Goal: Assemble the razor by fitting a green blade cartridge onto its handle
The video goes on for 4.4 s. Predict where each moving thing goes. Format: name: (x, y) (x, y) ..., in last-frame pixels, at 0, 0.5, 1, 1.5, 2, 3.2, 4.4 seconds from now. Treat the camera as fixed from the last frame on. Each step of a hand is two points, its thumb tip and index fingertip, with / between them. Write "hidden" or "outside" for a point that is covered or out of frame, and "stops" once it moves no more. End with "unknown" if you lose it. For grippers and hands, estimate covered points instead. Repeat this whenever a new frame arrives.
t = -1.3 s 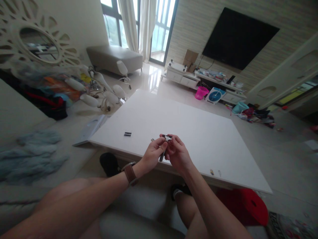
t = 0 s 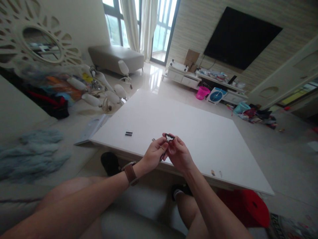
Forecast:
left hand: (170, 142)/(170, 147) (169, 142)/(170, 147) (168, 142)/(169, 147) (170, 143)/(170, 148) (170, 143)/(170, 148) (172, 149)/(173, 154) (167, 139)/(167, 144)
right hand: (174, 138)/(170, 138) (173, 140)/(171, 138) (171, 142)/(170, 139) (174, 140)/(171, 137) (174, 141)/(171, 136) (176, 144)/(173, 142) (165, 142)/(166, 137)

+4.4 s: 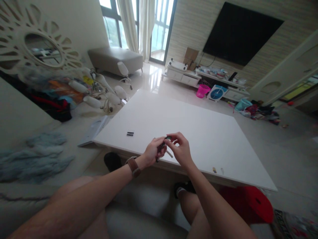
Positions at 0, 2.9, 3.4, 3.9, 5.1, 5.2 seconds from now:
dark razor handle: (160, 149) hidden hidden (163, 161) (152, 141) (152, 143)
green blade cartridge: (168, 138) hidden hidden hidden (157, 127) (157, 128)
right hand: (165, 140)/(166, 136) (160, 144)/(159, 146) (160, 144)/(159, 146) (166, 146)/(165, 147) (168, 140)/(164, 143) (169, 140)/(165, 144)

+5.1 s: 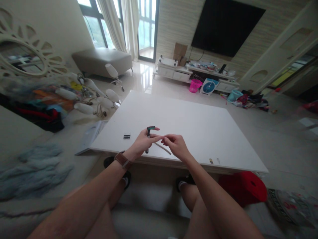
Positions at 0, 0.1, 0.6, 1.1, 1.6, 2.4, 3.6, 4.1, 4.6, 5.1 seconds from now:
dark razor handle: (148, 142) (148, 143) (147, 141) (148, 143) (148, 142) (148, 141) (147, 141) (147, 140) (154, 142) (159, 147)
green blade cartridge: (151, 127) (152, 129) (147, 126) (152, 129) (146, 127) (144, 126) (144, 125) (145, 125) (158, 128) (163, 130)
left hand: (163, 136)/(160, 130) (164, 137)/(160, 131) (163, 136)/(158, 131) (164, 140)/(159, 133) (163, 134)/(157, 131) (159, 132)/(156, 128) (157, 133)/(156, 133) (154, 134)/(156, 132) (158, 134)/(162, 137) (164, 134)/(164, 140)
right hand: (164, 138)/(160, 142) (164, 139)/(161, 143) (168, 133)/(167, 136) (163, 141)/(161, 145) (168, 136)/(167, 138) (159, 160)/(159, 156) (164, 142)/(167, 136) (164, 141)/(164, 136) (167, 129)/(164, 128) (167, 131)/(164, 131)

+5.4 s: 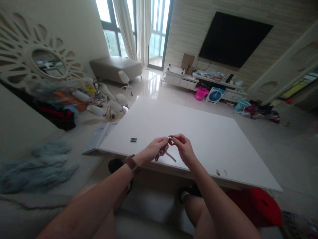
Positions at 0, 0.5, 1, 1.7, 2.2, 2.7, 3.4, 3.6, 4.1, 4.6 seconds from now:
dark razor handle: (161, 151) (158, 144) (155, 142) (167, 143) (167, 142) stops
green blade cartridge: (170, 138) (164, 128) (163, 128) (171, 138) (171, 137) (172, 137) (171, 136) (172, 136) (173, 136) (175, 136)
left hand: (170, 138)/(170, 146) (166, 136)/(163, 139) (162, 132)/(165, 136) (171, 142)/(171, 147) (171, 142)/(168, 148) (170, 141)/(169, 147) (170, 140)/(169, 146) (171, 140)/(171, 145) (171, 140)/(172, 145) (169, 139)/(169, 145)
right hand: (172, 139)/(172, 138) (178, 135)/(178, 134) (172, 140)/(171, 138) (173, 139)/(173, 139) (174, 139)/(174, 140) (173, 138)/(174, 139) (173, 139)/(174, 138) (173, 139)/(174, 138) stops

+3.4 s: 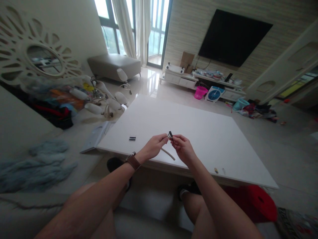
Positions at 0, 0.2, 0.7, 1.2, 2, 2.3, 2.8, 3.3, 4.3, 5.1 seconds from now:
dark razor handle: (166, 138) (167, 138) (167, 138) (166, 138) (165, 142) (174, 138) (187, 145) (187, 150) (192, 155) (192, 155)
green blade cartridge: (170, 135) (171, 135) (172, 135) (174, 134) hidden hidden (164, 140) (164, 139) (158, 132) (160, 134)
beige toothbrush: (166, 152) (166, 152) (166, 152) (166, 152) (166, 152) (166, 152) (166, 152) (166, 152) (160, 150) (174, 136)
left hand: (169, 138)/(168, 144) (170, 138)/(170, 144) (170, 139)/(171, 144) (169, 137)/(168, 143) (173, 146)/(174, 146) (168, 149)/(168, 151) (167, 144)/(166, 141) (166, 142)/(165, 140) (161, 133)/(158, 131) (161, 136)/(162, 133)
right hand: (173, 137)/(173, 137) (173, 137)/(174, 136) (173, 138)/(174, 137) (175, 136)/(176, 136) (167, 141)/(166, 140) (180, 132)/(179, 131) (187, 145)/(185, 145) (188, 148)/(187, 148) (166, 152)/(165, 152) (177, 137)/(176, 141)

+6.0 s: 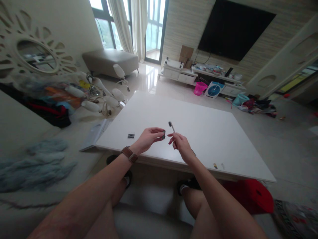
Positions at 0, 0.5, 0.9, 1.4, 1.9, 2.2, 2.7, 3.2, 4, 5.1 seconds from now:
beige toothbrush: (175, 135) (174, 136) (175, 136) (170, 138) (169, 138) (168, 138) (174, 133) (174, 134) (169, 134) (169, 132)

